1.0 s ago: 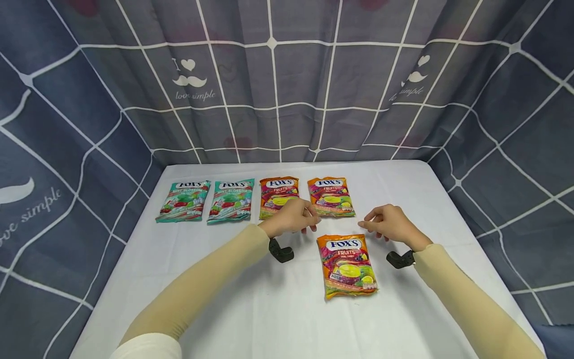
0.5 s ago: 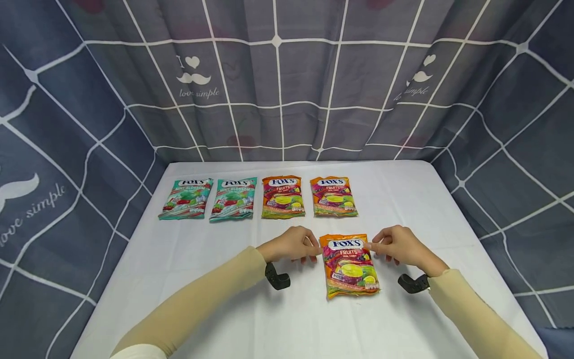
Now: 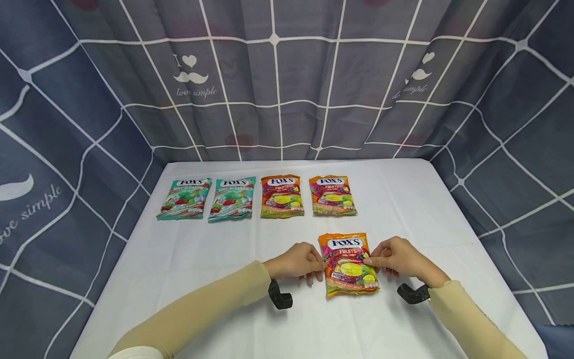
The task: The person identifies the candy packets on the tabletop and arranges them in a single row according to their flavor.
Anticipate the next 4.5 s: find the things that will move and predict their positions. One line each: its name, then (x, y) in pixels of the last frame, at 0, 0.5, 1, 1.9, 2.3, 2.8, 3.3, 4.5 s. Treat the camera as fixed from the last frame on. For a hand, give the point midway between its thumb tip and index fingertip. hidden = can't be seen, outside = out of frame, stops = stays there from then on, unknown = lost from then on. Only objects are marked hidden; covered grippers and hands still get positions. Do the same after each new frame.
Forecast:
orange Fox's Fruits candy packet: (348, 265) (348, 265) (348, 264) (356, 254) (366, 230) (377, 210) (383, 199) (381, 196)
left hand: (323, 270) (328, 273) (329, 273) (335, 261) (346, 236) (360, 217) (366, 205) (366, 202)
right hand: (369, 265) (367, 267) (367, 266) (374, 255) (384, 231) (395, 211) (402, 199) (398, 195)

